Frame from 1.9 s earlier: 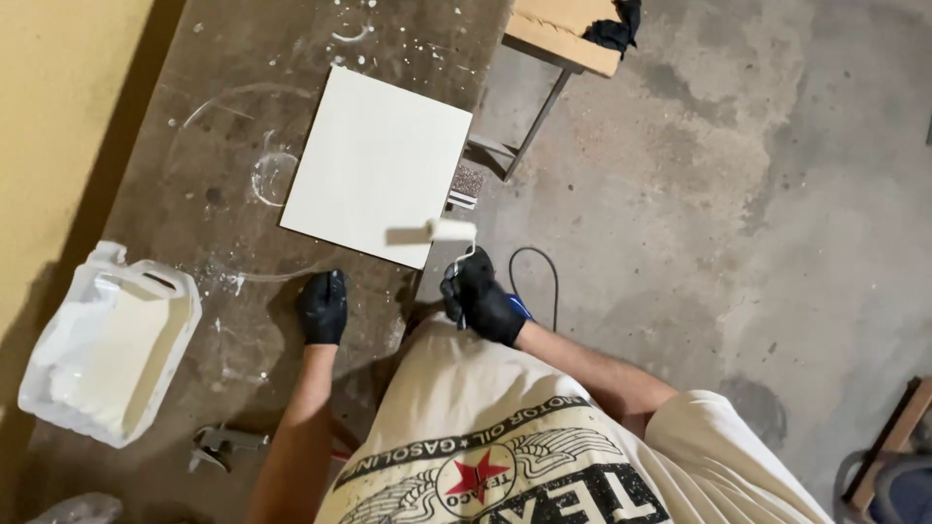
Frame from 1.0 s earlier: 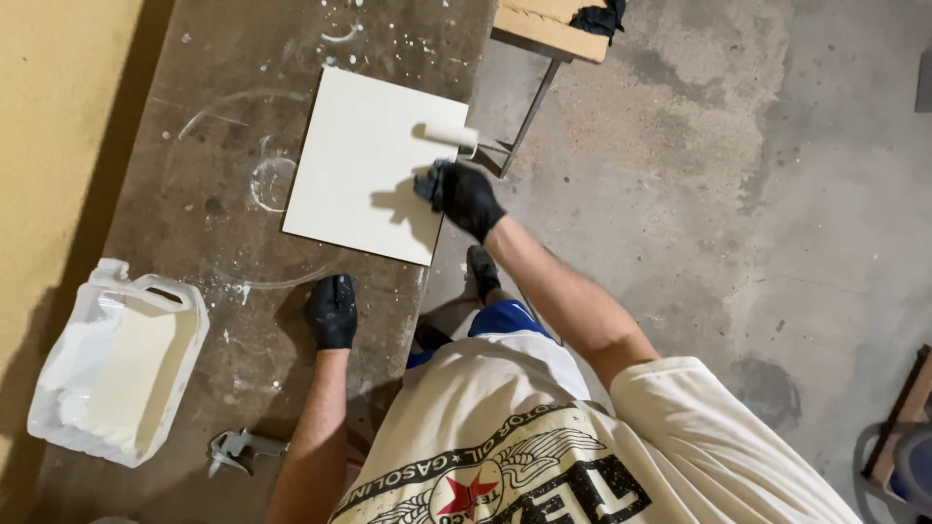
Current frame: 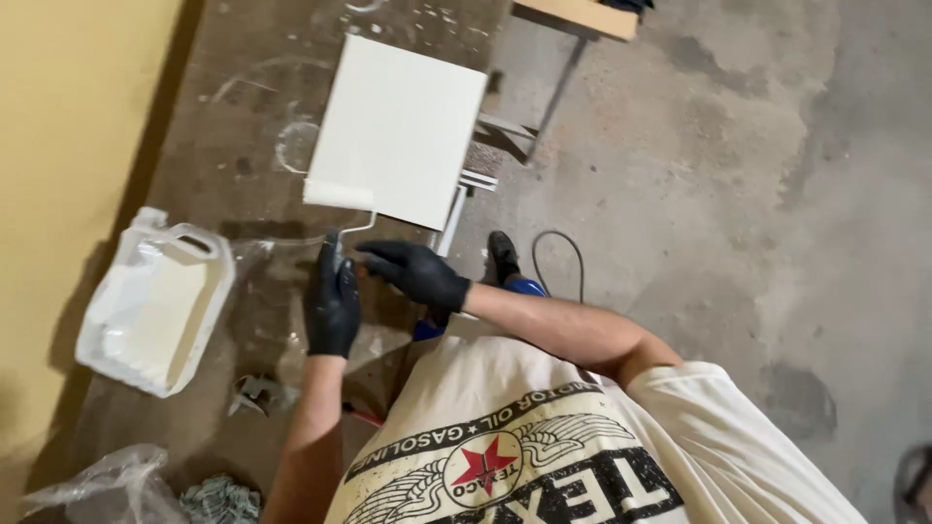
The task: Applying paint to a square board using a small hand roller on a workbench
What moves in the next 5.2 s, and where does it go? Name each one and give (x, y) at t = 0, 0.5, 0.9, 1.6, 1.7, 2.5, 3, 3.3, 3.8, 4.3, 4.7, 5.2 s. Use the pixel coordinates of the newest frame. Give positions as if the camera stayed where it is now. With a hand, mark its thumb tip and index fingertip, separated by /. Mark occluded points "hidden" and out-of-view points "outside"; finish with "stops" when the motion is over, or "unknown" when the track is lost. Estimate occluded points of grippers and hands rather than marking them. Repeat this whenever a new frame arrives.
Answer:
small paint roller: (342, 214) (307, 206) (332, 146) (330, 173) (325, 204) (367, 101) (351, 175) (342, 227) (383, 148) (394, 123) (363, 236) (388, 187)
left hand: (347, 259)/(332, 235) (298, 235)/(298, 219) (326, 171)/(330, 154) (324, 200)/(326, 182) (319, 228)/(319, 213) (363, 126)/(366, 107) (350, 200)/(352, 182) (334, 260)/(338, 243) (377, 176)/(381, 155) (389, 153)/(393, 134) (358, 265)/(360, 249) (385, 215)/(389, 194)
right hand: (365, 255)/(358, 247) (495, 260)/(493, 256) (500, 246)/(497, 246) (498, 250)/(496, 250) (494, 256)/(492, 254) (509, 254)/(508, 255) (502, 251)/(500, 248) (489, 264)/(488, 261) (508, 262)/(508, 259) (521, 254)/(518, 250) (497, 273)/(497, 267) (510, 268)/(511, 264)

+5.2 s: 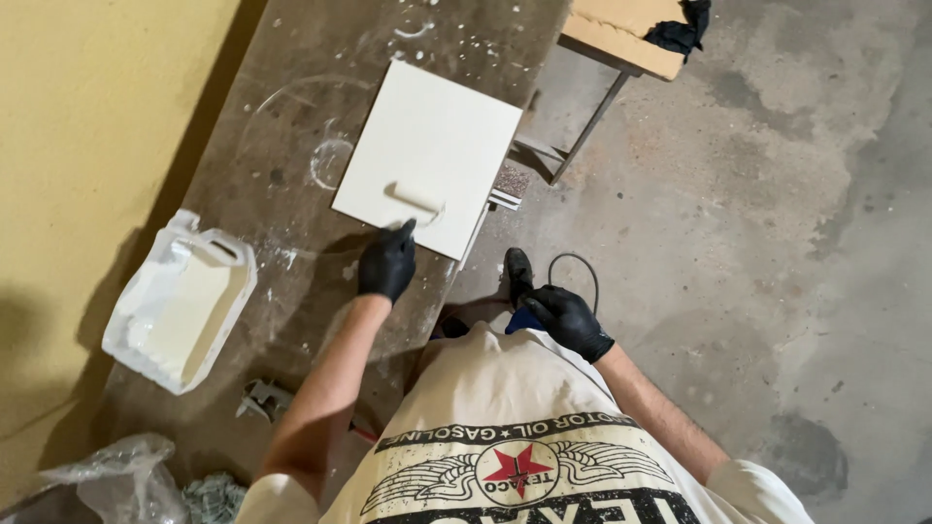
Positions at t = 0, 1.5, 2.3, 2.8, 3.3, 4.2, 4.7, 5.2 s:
small paint roller: (417, 210) (442, 212) (426, 263) (450, 244) (493, 134) (319, 381) (167, 480) (137, 518)
left hand: (411, 236)/(416, 216) (436, 242)/(440, 220) (415, 292)/(420, 273) (443, 270)/(447, 255) (484, 160)/(487, 143) (338, 412)/(323, 410) (205, 475)/(189, 483) (208, 477)/(189, 490)
right hand: (527, 302)/(528, 298) (528, 307)/(527, 303) (525, 306)/(526, 299) (528, 314)/(526, 307) (550, 300)/(545, 294) (493, 343)/(489, 340) (464, 372)/(460, 370) (479, 295)/(471, 291)

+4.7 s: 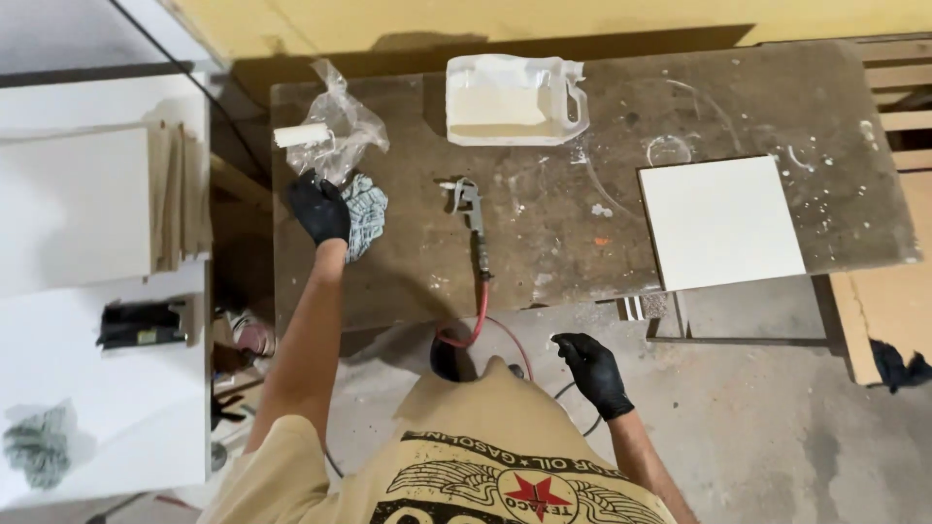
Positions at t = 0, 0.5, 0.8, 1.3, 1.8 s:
square white board: (721, 221) (721, 221) (721, 221) (684, 222) (684, 215)
left hand: (320, 179)/(308, 170) (369, 179)/(350, 170) (564, 250)/(570, 234) (554, 240)/(564, 235) (551, 254)/(560, 233)
right hand: (560, 342)/(555, 338) (641, 316)/(633, 308) (808, 233)/(798, 227) (794, 191)/(772, 201) (776, 187)/(759, 194)

